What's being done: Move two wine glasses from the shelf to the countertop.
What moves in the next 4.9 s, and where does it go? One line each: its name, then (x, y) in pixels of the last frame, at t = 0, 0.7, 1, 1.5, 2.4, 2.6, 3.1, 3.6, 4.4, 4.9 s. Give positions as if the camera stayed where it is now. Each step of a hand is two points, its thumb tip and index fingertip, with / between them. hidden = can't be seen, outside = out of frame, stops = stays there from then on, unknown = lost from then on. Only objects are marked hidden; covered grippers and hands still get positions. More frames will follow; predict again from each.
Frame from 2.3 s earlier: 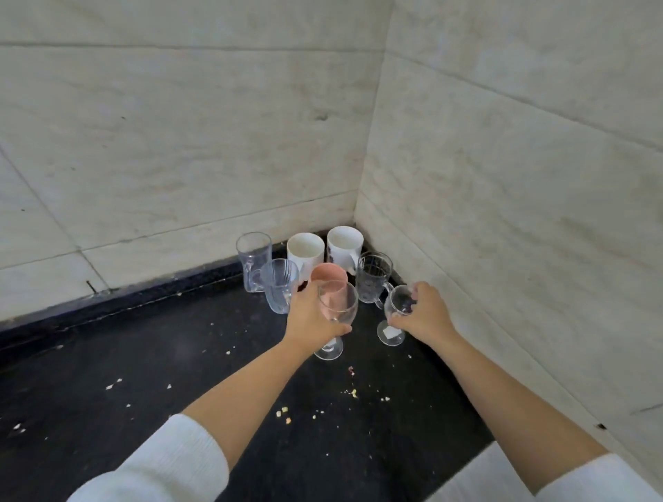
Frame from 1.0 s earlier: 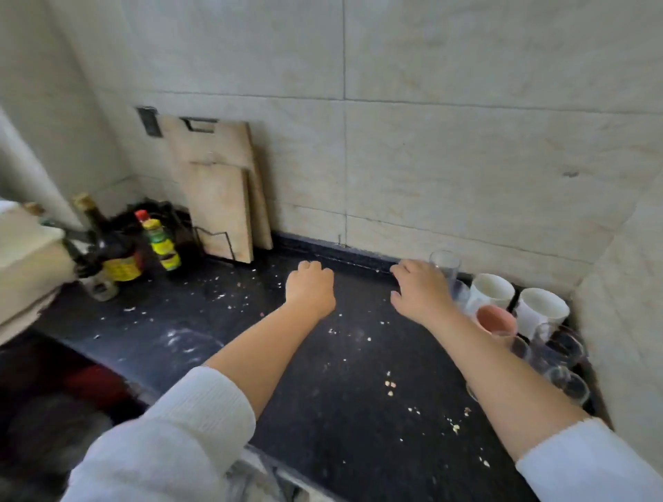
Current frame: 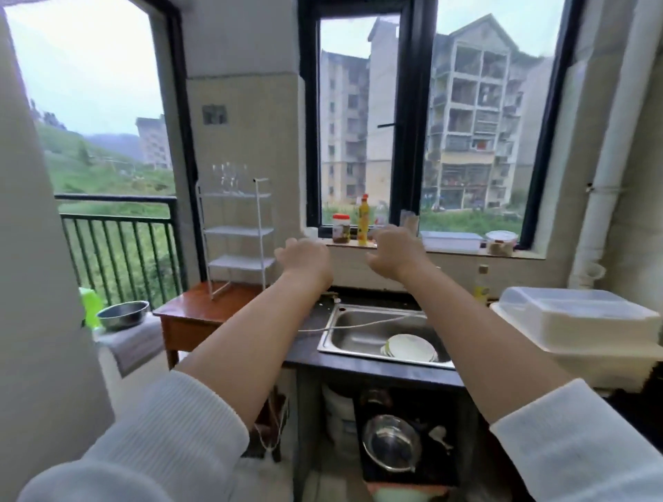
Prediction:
small clear wine glass: (219, 178) (219, 178) (219, 178) (219, 178) (215, 179) (214, 179) (216, 176) (240, 193) (401, 297) outside
small clear wine glass: (231, 179) (231, 179) (231, 179) (231, 179) (228, 181) (228, 181) (225, 176) (244, 196) (398, 336) outside
left hand: (316, 263)/(312, 249) (215, 216)/(216, 215) (200, 215)/(202, 215) (202, 197)/(204, 199) (221, 184)/(217, 184) (219, 178)/(212, 179) (221, 171)/(217, 172) (253, 193)/(256, 193) (431, 307)/(445, 309) outside
right hand: (367, 251)/(368, 233) (263, 205)/(266, 201) (242, 208)/(246, 205) (229, 193)/(234, 192) (225, 188)/(224, 183) (225, 187)/(224, 182) (223, 171)/(224, 174) (252, 185)/(255, 191) (423, 320)/(452, 343) outside

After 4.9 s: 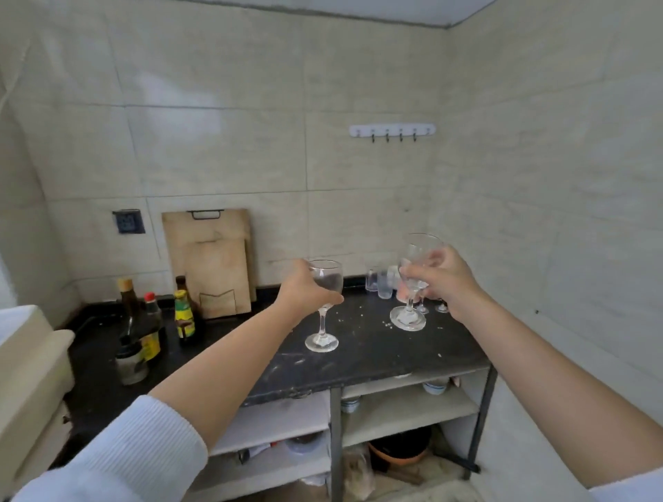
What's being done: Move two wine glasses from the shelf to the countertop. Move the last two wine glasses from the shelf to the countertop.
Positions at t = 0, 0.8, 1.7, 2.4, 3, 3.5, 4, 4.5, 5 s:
small clear wine glass: (324, 297) (379, 256) (372, 269) (373, 277) (387, 266) hidden hidden hidden hidden
small clear wine glass: (417, 276) (419, 254) (401, 284) (400, 291) (409, 274) hidden hidden hidden hidden
left hand: (341, 299)/(316, 271) (381, 260)/(373, 244) (371, 274)/(369, 265) (374, 282)/(372, 272) (344, 259)/(336, 257) (264, 343)/(245, 349) unknown
right hand: (397, 268)/(418, 254) (414, 254)/(415, 242) (399, 280)/(397, 273) (400, 286)/(398, 278) (366, 252)/(361, 253) (280, 305)/(264, 305) unknown

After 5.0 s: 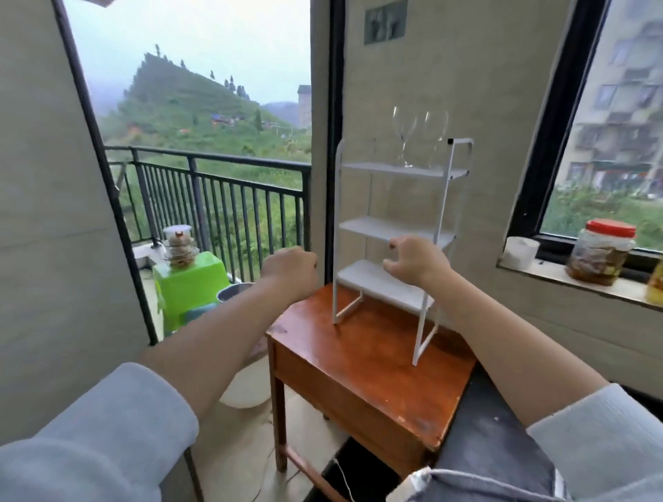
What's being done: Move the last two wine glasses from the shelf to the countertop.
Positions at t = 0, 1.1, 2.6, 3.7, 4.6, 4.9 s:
clear stemmed wine glass: (404, 135) (404, 135) (387, 168) hidden hidden hidden
clear stemmed wine glass: (434, 138) (426, 136) (440, 166) hidden hidden hidden
left hand: (309, 270)/(309, 266) (387, 127)/(377, 125) (387, 136)/(390, 141) unknown
right hand: (385, 261)/(392, 250) (412, 131)/(441, 115) (407, 139)/(459, 132) unknown

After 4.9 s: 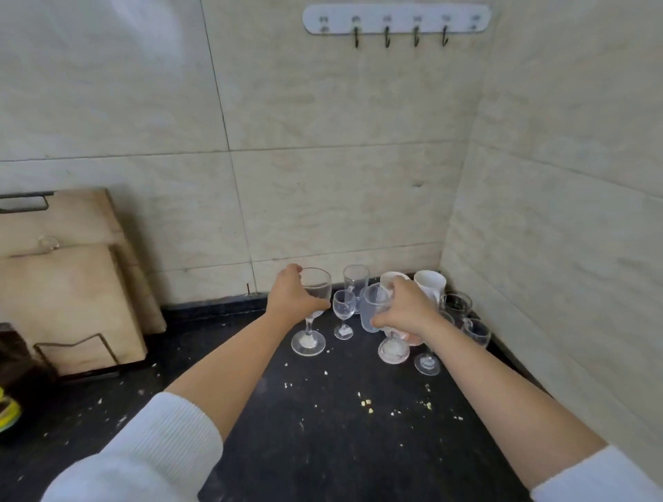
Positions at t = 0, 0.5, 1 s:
clear stemmed wine glass: (384, 318) (357, 322) (357, 326)
left hand: (329, 302)/(299, 268) (316, 298)/(301, 275) (325, 303)/(313, 282)
right hand: (369, 320)/(381, 292) (351, 324)/(357, 304) (356, 329)/(357, 310)

